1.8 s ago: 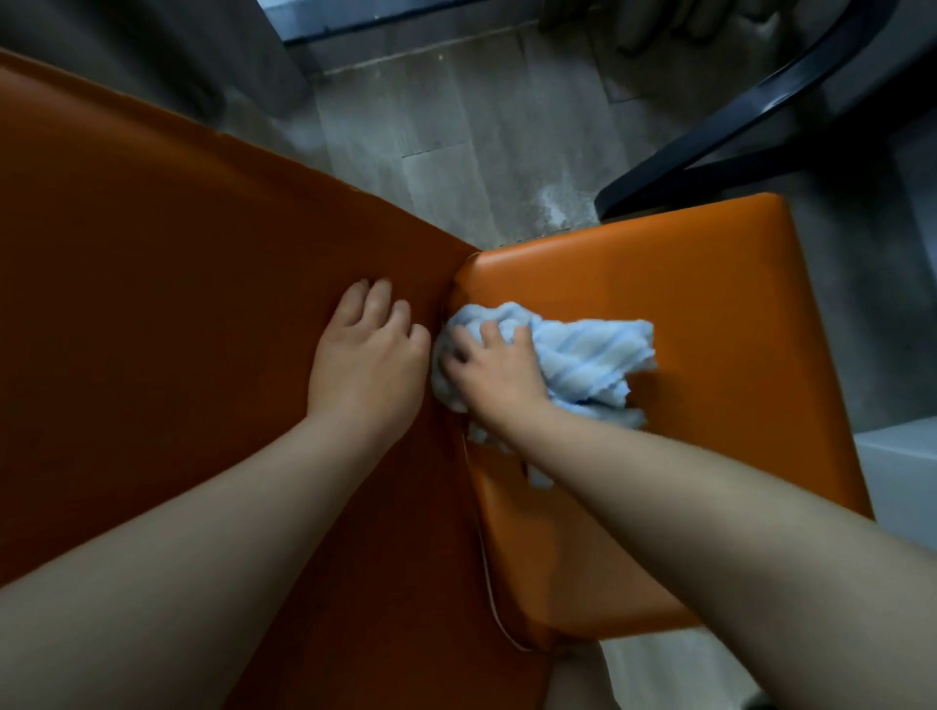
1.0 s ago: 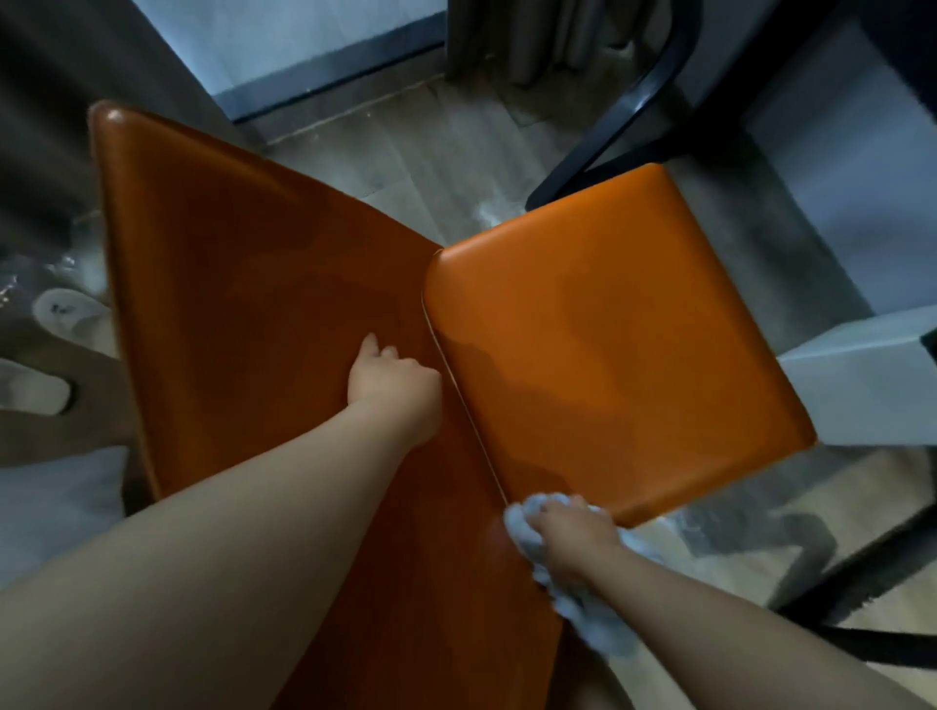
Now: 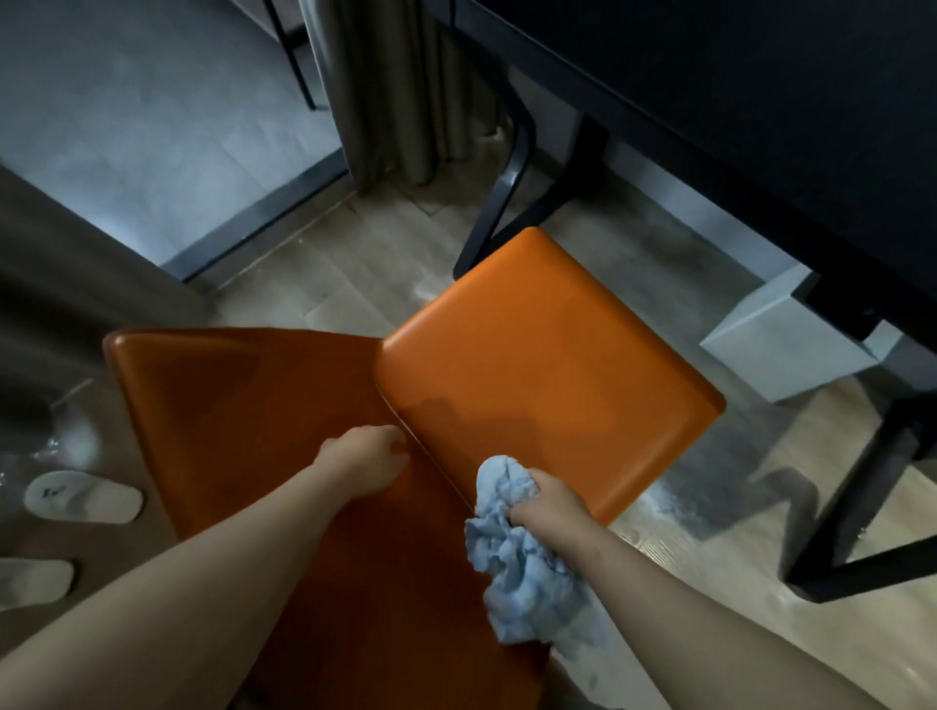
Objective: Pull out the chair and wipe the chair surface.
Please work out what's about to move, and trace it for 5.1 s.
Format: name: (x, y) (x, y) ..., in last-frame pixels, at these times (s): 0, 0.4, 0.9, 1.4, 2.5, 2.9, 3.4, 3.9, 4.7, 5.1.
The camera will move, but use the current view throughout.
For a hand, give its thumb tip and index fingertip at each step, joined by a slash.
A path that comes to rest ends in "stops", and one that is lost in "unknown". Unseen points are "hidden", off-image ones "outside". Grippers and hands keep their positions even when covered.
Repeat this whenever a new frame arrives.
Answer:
light blue cleaning cloth: (520, 559) (420, 549) (426, 533) (376, 475) (359, 390) (385, 377) (467, 438) (538, 357) (542, 257) (620, 320)
left hand: (405, 447)/(402, 432) (367, 397)/(375, 393) (323, 344)/(344, 323) (315, 343)/(313, 357) (332, 319)/(340, 338) (342, 317)/(350, 328) (381, 325)/(390, 323) (421, 298)/(417, 293) (434, 301)/(436, 282) (501, 341)/(508, 304)
right hand: (514, 510)/(500, 492) (379, 480)/(379, 480) (380, 466)/(409, 463) (319, 426)/(339, 407) (358, 347)/(352, 334) (383, 343)/(403, 319) (443, 417)/(453, 396) (493, 355)/(504, 334) (521, 243)/(541, 230) (604, 281)/(606, 287)

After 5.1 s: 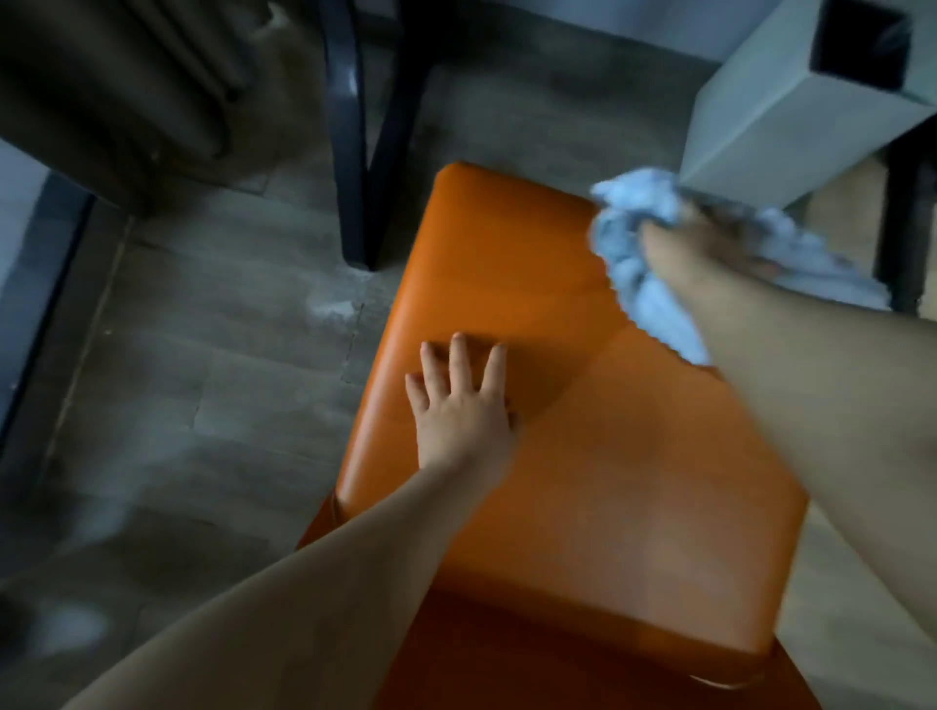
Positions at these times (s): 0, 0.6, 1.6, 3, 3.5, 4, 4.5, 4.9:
light blue cleaning cloth: (688, 263) (807, 434) (697, 662) (492, 639) (561, 653) (620, 666) outside outside
left hand: (519, 395)/(494, 327) (572, 409)/(535, 351) (355, 553)/(369, 480) (268, 542)/(295, 506) (318, 574)/(354, 527) (474, 623)/(479, 564) (482, 641)/(502, 588) (470, 632)/(499, 573)
right hand: (632, 210)/(629, 215) (826, 397)/(839, 392) (586, 602)/(597, 546) (397, 613)/(391, 635) (443, 639)/(440, 635) (475, 676)/(477, 641) (584, 681)/(569, 643) (757, 691)/outside

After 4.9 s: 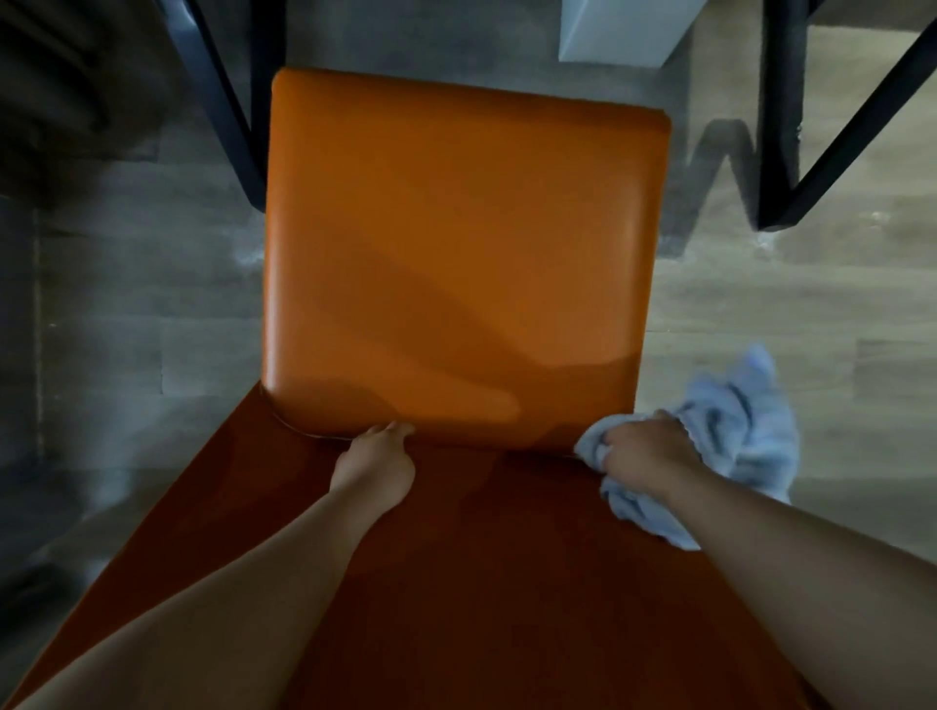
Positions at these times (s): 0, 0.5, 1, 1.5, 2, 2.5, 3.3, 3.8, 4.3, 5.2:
light blue cleaning cloth: (710, 447) (721, 438) (669, 431) (663, 420) (669, 464) (617, 422) (338, 422) (470, 439) (257, 405) (269, 442)
left hand: (383, 453)/(409, 414) (395, 470)/(419, 431) (403, 472)/(426, 432) (410, 464)/(434, 426) (404, 467)/(425, 431) (337, 443)/(361, 414) (209, 428)/(227, 433) (225, 432)/(254, 430) (224, 447)/(238, 448) (166, 444)/(201, 439)
right hand: (609, 446)/(609, 457) (627, 448)/(629, 439) (596, 457)/(596, 459) (618, 446)/(623, 444) (605, 470)/(597, 482) (523, 474)/(531, 455) (227, 411)/(226, 442) (343, 446)/(373, 437) (172, 368)/(156, 379) (174, 447)/(195, 420)

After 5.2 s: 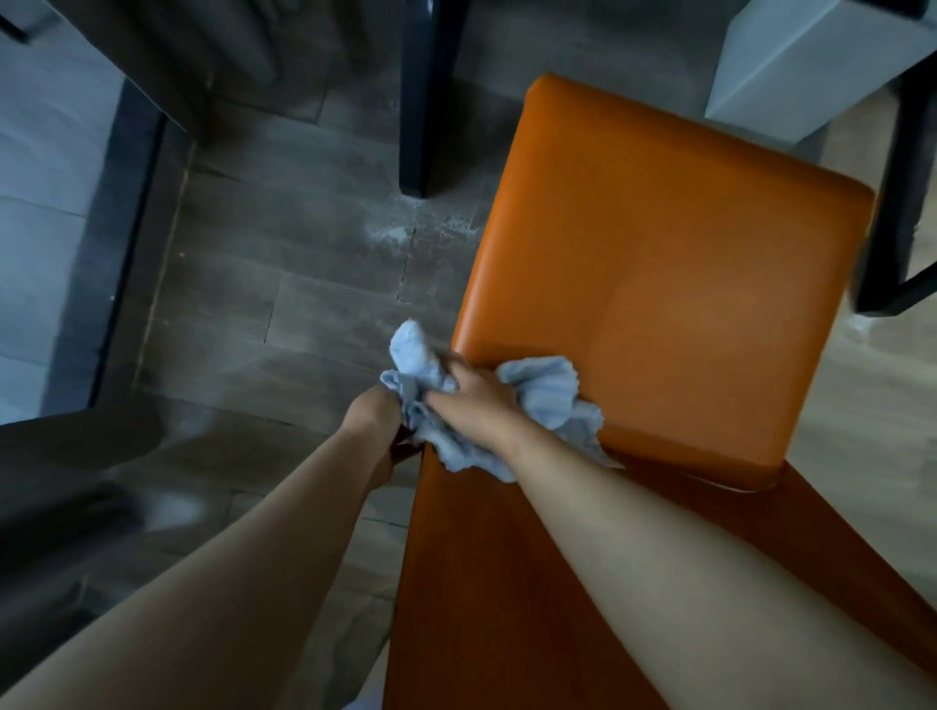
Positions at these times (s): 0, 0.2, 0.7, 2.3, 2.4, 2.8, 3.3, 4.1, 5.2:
light blue cleaning cloth: (490, 407) (523, 479) (696, 489) (733, 493) (701, 484) (767, 531) (928, 645) (491, 550) (656, 638)
left hand: (389, 388)/(402, 391) (412, 387)/(424, 389) (424, 412)/(439, 421) (437, 409)/(453, 434) unknown
right hand: (414, 392)/(416, 372) (473, 427)/(491, 442) (539, 492)/(571, 499) (760, 416)/(720, 438) (605, 433)/(620, 474) unknown

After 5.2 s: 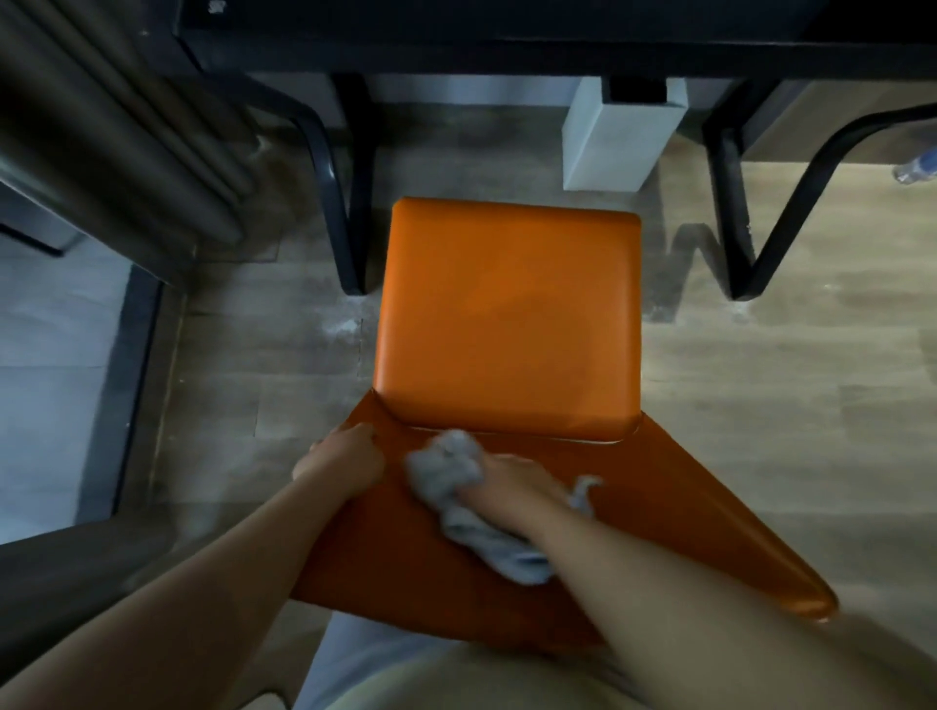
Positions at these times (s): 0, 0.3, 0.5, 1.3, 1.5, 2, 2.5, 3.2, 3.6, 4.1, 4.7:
light blue cleaning cloth: (486, 509) (477, 521) (469, 532) (424, 498) (389, 512) (512, 548) (556, 569) (701, 563) (321, 554) (354, 479) (363, 379)
left hand: (368, 445)/(368, 434) (374, 451)/(375, 448) (360, 452)/(366, 444) (297, 439)/(315, 435) (288, 432)/(310, 426) (367, 464)/(378, 436) (379, 475)/(396, 446) (388, 491)/(390, 455) (253, 480)/(271, 460) (256, 470)/(268, 452) (291, 441)/(298, 433)

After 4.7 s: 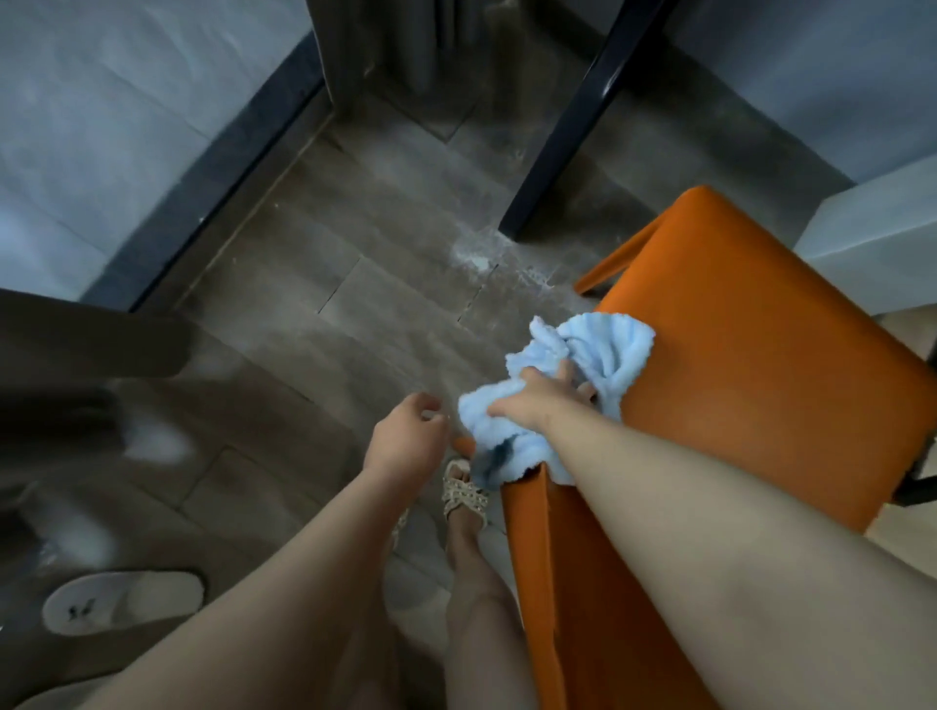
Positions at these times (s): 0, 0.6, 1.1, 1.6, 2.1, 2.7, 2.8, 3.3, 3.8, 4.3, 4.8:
light blue cleaning cloth: (553, 388) (532, 443) (539, 576) outside outside outside outside outside outside outside outside
left hand: (436, 414)/(440, 401) (453, 435)/(455, 418) (450, 486)/(454, 456) (489, 579)/(520, 534) outside outside outside outside outside outside outside/(752, 703)
right hand: (471, 403)/(498, 379) (509, 426)/(520, 406) (499, 552)/(491, 492) outside outside outside outside outside outside outside outside

